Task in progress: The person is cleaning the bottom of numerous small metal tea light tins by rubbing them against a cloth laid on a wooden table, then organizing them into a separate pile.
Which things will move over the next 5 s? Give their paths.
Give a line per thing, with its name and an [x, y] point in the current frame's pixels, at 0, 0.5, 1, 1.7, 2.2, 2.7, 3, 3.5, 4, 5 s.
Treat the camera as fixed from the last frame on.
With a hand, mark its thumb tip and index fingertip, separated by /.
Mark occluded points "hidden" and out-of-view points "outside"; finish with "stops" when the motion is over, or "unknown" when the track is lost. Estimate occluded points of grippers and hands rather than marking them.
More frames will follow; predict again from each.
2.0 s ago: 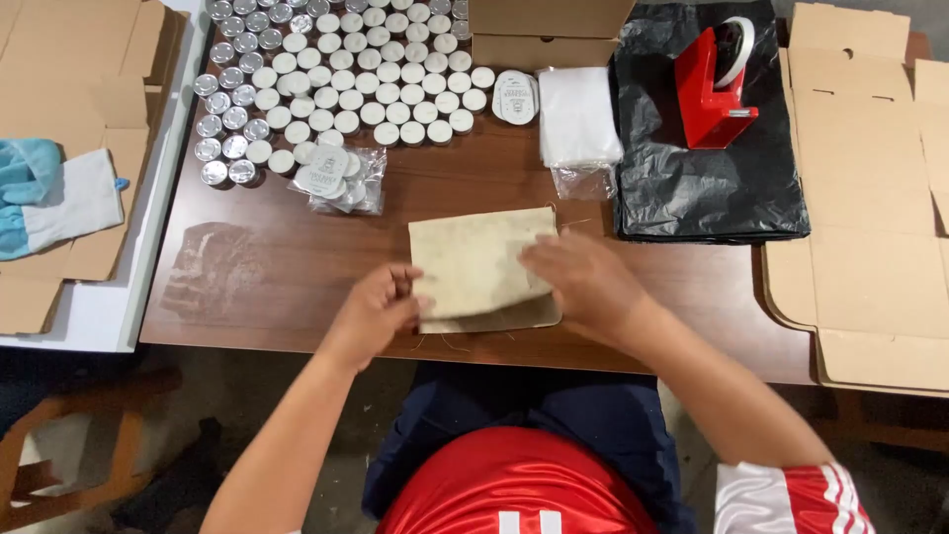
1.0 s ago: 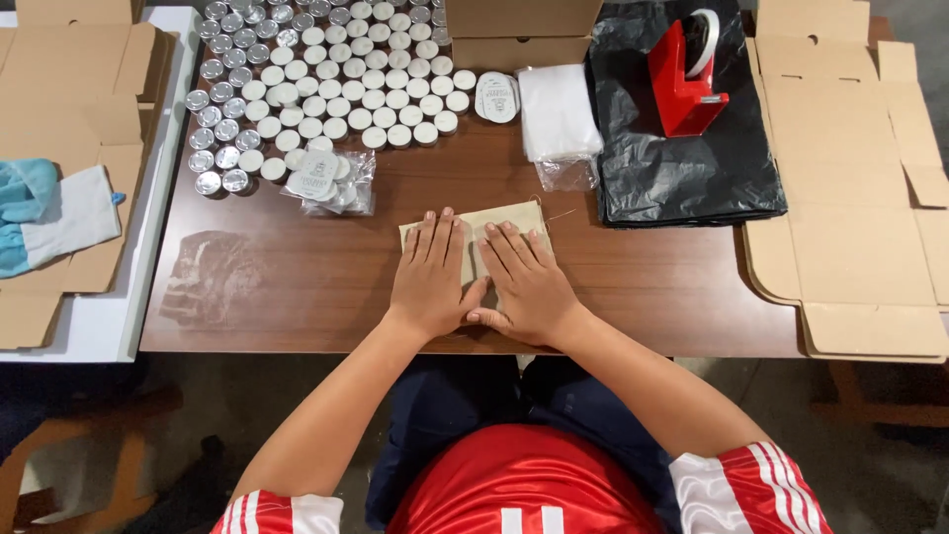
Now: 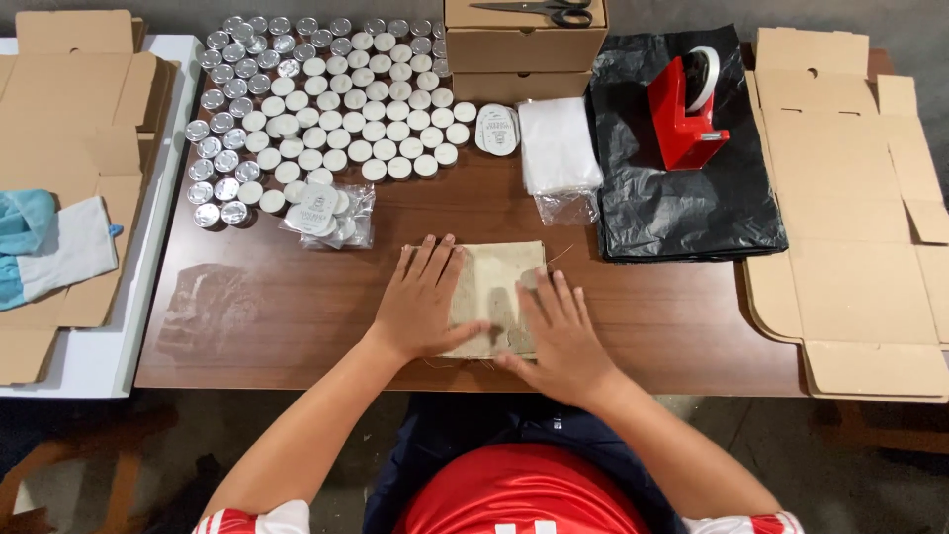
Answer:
white tea light in metal tin: [446, 153] [441, 156] [481, 236] [474, 296] [487, 266] [471, 304] [488, 270] [466, 322] [472, 301] [474, 305]
left hand: [491, 328]/[459, 254] [436, 277]/[436, 266] [459, 308]/[430, 267] [471, 349]/[432, 267] [471, 347]/[429, 267] [471, 348]/[430, 267] [474, 348]/[431, 267] [470, 350]/[431, 268] stops
right hand: [490, 358]/[519, 289] [456, 181]/[444, 163] [472, 250]/[472, 219] [470, 311]/[465, 288] [483, 280]/[482, 257] [467, 318]/[463, 294] [484, 284]/[482, 262] [464, 338]/[452, 318] [467, 316]/[461, 291] [471, 314]/[461, 295]

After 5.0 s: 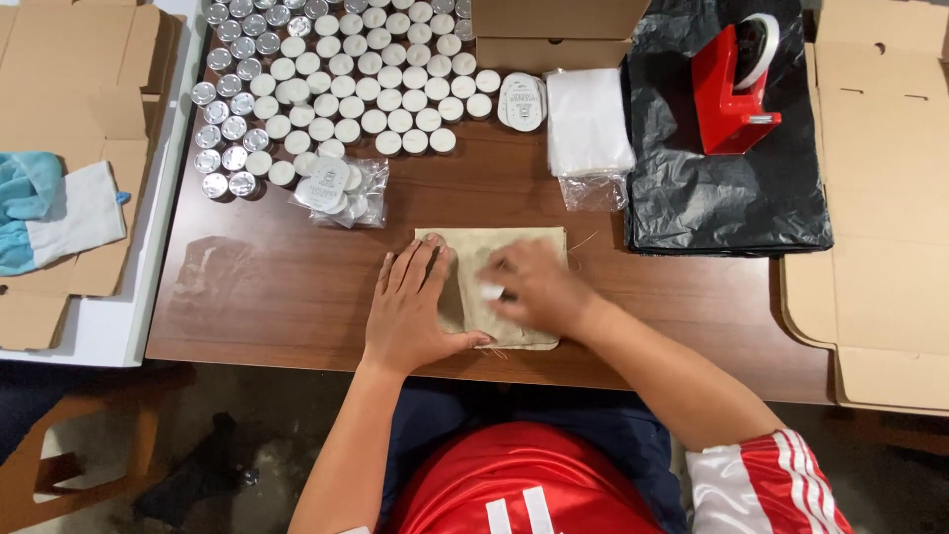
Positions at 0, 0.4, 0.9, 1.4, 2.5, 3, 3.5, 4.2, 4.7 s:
white tea light in metal tin: [492, 292] [493, 280] [485, 301] [496, 280] [481, 310] [493, 281] [503, 259] [486, 292] [503, 258]
right hand: [488, 301]/[478, 280] [486, 293]/[479, 264] [480, 316]/[467, 290] [488, 294]/[482, 271] [476, 324]/[466, 303] [485, 292]/[481, 269] [494, 268]/[497, 249] [483, 302]/[478, 284] [494, 268]/[494, 244]

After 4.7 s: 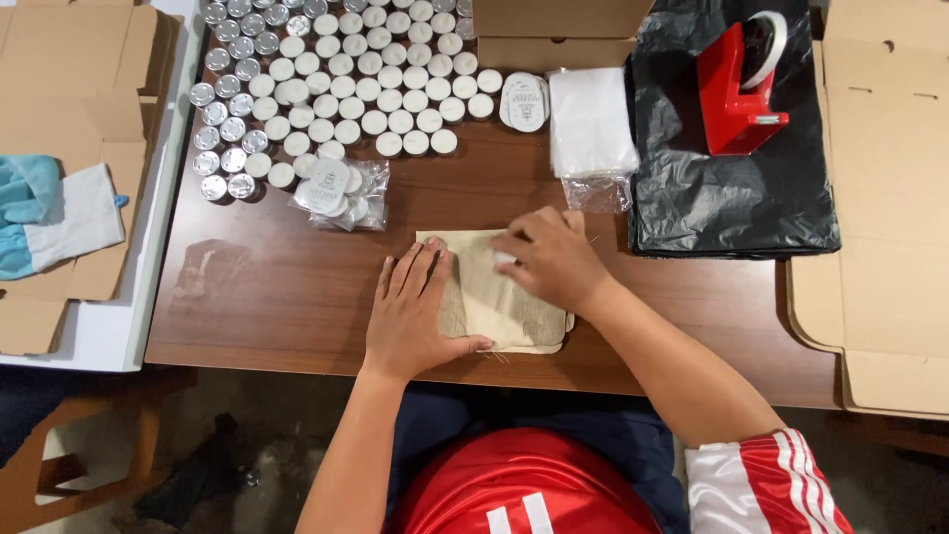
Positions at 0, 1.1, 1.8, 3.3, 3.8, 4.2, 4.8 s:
white tea light in metal tin: [504, 260] [488, 297] [481, 297] [485, 274] stops
right hand: [495, 270]/[495, 246] [483, 308]/[481, 288] [481, 313]/[469, 284] [481, 289]/[478, 262] [481, 287]/[488, 250] [488, 281]/[487, 246] [489, 285]/[488, 255]

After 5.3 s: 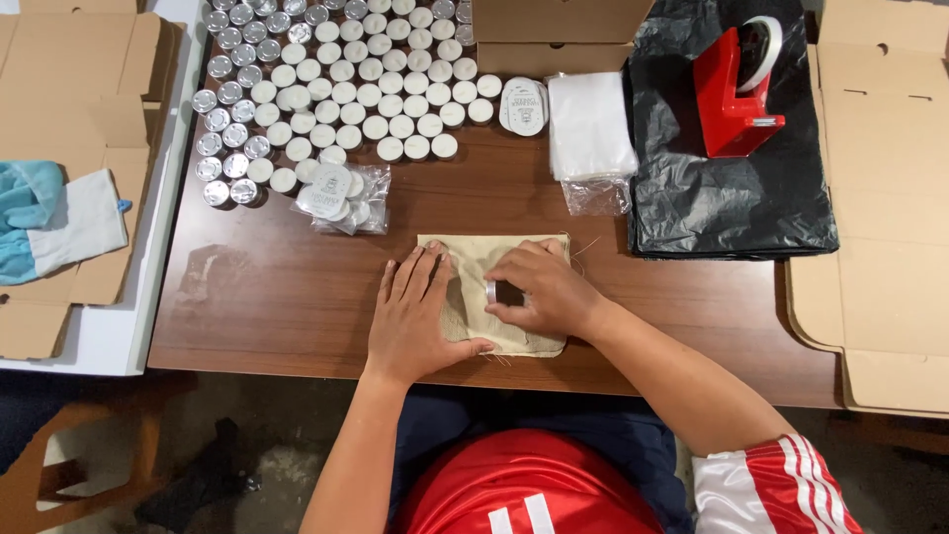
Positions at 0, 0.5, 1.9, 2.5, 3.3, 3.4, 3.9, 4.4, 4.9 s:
white tea light in metal tin: [491, 292] [492, 270] [503, 299] [495, 318] [496, 275] [486, 302] [488, 296] [538, 285] [490, 304]
right hand: [487, 309]/[492, 280] [490, 286]/[493, 257] [492, 290]/[499, 283] [488, 336]/[489, 306] [486, 296]/[489, 261] [482, 322]/[479, 290] [481, 315]/[479, 288] [552, 299]/[527, 265] [480, 321]/[478, 292]

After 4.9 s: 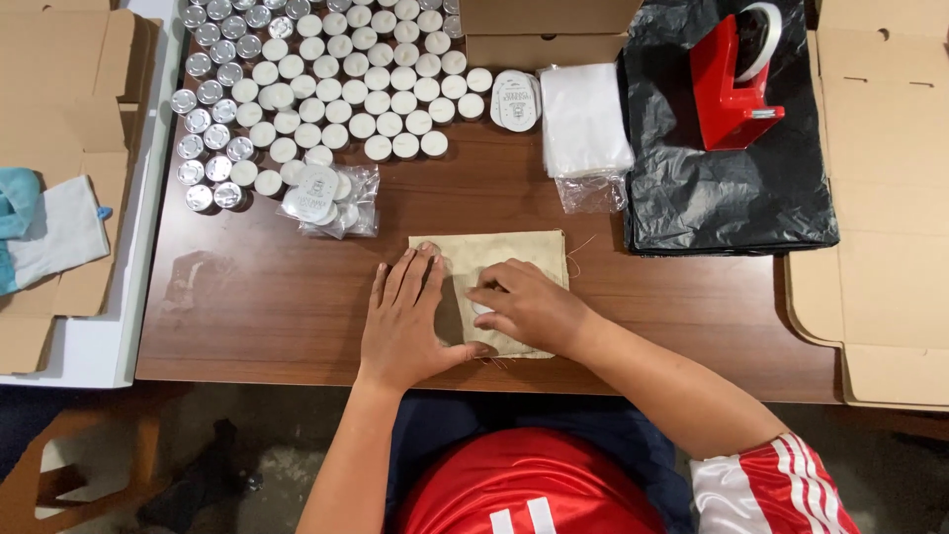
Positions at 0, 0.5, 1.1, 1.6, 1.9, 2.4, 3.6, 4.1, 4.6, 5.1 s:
white tea light in metal tin: [483, 307] [513, 271] [552, 262] [508, 283] [500, 287] [514, 291] [474, 309] [499, 310] [519, 263] [576, 244]
right hand: [473, 324]/[471, 294] [504, 285]/[505, 268] [571, 245]/[536, 243] [498, 303]/[493, 267] [483, 302]/[490, 272] [501, 306]/[509, 281] [468, 325]/[462, 296] [503, 322]/[492, 309] [520, 283]/[505, 257] [601, 238]/[554, 224]

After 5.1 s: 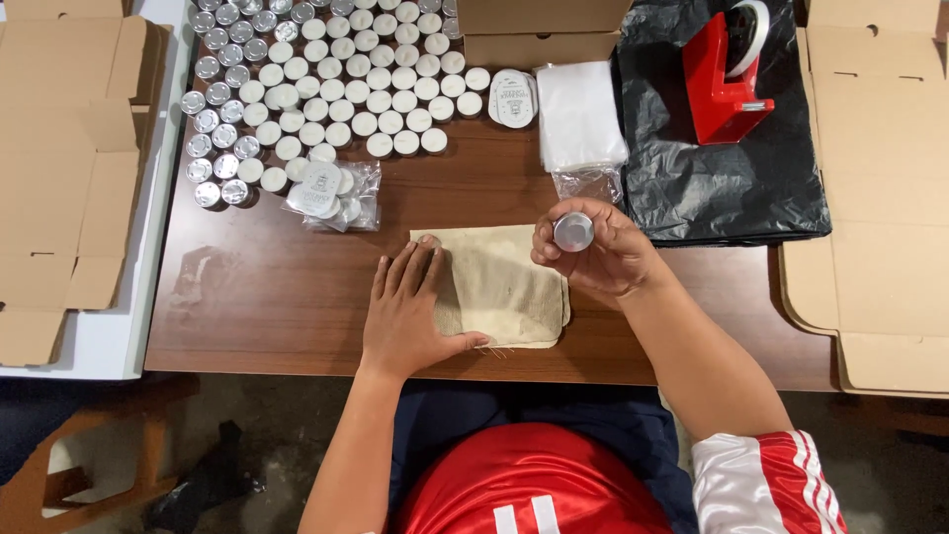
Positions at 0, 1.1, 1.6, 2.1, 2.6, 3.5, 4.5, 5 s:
white tea light in metal tin: [572, 231] [772, 261] stops
white tea light in metal tin: [433, 139] [433, 139] [433, 139] [448, 155] [470, 208] [498, 257] [478, 305] [477, 308]
right hand: [598, 225]/[552, 213] [760, 272]/[770, 264] [494, 217]/[488, 188] [453, 178]/[460, 161] [462, 225]/[458, 201] [492, 268]/[486, 247] [471, 320]/[460, 301] [475, 316]/[463, 301]

